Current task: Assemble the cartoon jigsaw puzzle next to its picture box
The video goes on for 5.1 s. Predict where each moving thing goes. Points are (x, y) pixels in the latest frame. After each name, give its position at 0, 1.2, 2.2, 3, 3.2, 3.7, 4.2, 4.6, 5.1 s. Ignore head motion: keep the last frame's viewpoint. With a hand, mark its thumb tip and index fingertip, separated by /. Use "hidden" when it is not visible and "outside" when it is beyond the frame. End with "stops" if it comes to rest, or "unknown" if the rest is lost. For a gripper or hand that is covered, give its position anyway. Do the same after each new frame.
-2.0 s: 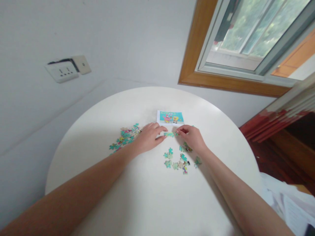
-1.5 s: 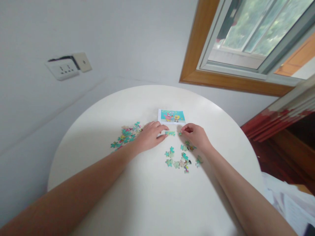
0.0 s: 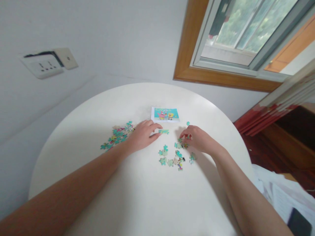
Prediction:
green jigsaw edge piece: hidden (183, 138) (177, 133) (170, 131) stops
right hand: (186, 140)/(181, 140) (186, 140)/(182, 140) (180, 135)/(178, 134) (174, 130)/(173, 131) (174, 129)/(173, 131) (175, 130)/(173, 130) (173, 131)/(169, 131) (176, 130)/(172, 129) (192, 122)/(186, 121)

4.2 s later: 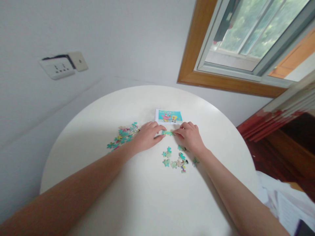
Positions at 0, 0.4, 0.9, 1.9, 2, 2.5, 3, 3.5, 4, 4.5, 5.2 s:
pale green jigsaw piece: hidden hidden (192, 137) (192, 137) (192, 137) (192, 137) (192, 137) (192, 137) (192, 137) (193, 135) (188, 129)
teal and green jigsaw piece: (196, 159) (196, 159) (196, 159) (197, 156) (197, 155) stops
right hand: (177, 133)/(173, 133) (180, 133)/(176, 131) (196, 125)/(190, 123) (206, 157)/(200, 155) (206, 156)/(199, 154) (207, 151)/(205, 155) (201, 138)/(197, 136) (198, 136)/(195, 136) (196, 138)/(192, 137) (194, 138)/(193, 138) (191, 127)/(190, 127)

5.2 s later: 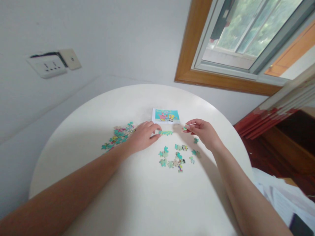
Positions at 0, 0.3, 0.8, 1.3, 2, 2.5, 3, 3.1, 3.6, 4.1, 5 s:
pale green jigsaw piece: (185, 128) (184, 127) (182, 124) (182, 124) (177, 131) (177, 134) (187, 138) stops
right hand: (187, 127)/(187, 126) (186, 127)/(185, 123) (186, 124)/(183, 122) (186, 125)/(184, 122) (182, 131)/(178, 130) (182, 134)/(176, 132) (194, 136)/(186, 135) (196, 135)/(188, 134) (199, 161)/(194, 160) (188, 162)/(181, 163) (183, 156)/(175, 160)

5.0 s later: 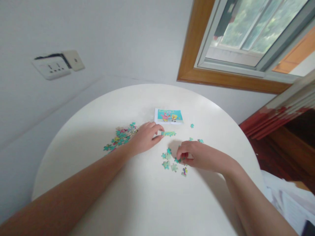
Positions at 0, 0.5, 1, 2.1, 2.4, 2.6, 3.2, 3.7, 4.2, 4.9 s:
right hand: (187, 159)/(178, 162) (200, 149)/(191, 146) (205, 149)/(196, 146) (189, 152)/(187, 152) (190, 159)/(186, 161) (194, 157)/(190, 158) (191, 153)/(182, 156) (177, 157)/(172, 158) (179, 163)/(173, 163) (174, 165)/(172, 162)

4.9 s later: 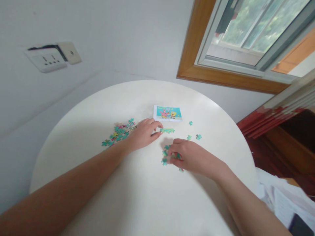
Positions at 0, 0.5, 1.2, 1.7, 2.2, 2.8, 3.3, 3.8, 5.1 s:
turquoise jigsaw piece: (164, 161) (166, 161) (167, 163) (165, 167) (166, 168) (199, 129) stops
right hand: (172, 160)/(170, 158) (169, 163)/(166, 161) (175, 165)/(168, 162) (174, 162)/(167, 162) (171, 170)/(168, 169) (200, 131)/(197, 130) (203, 127)/(199, 126) (200, 144)/(195, 145) (202, 157)/(198, 157)

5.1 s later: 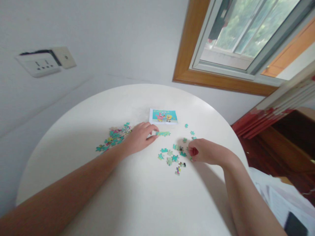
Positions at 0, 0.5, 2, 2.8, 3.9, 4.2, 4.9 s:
mint green jigsaw piece: (161, 156) (161, 156) (161, 156) (161, 156) (175, 132) (176, 130) (173, 131)
yellowish green jigsaw piece: (188, 149) (172, 130) (171, 130) (170, 134) stops
right hand: (198, 159)/(193, 159) (177, 132)/(176, 133) (177, 131)/(174, 131) (171, 155)/(163, 154) (176, 135)/(173, 132) (178, 129)/(176, 129) (176, 130)/(176, 132)

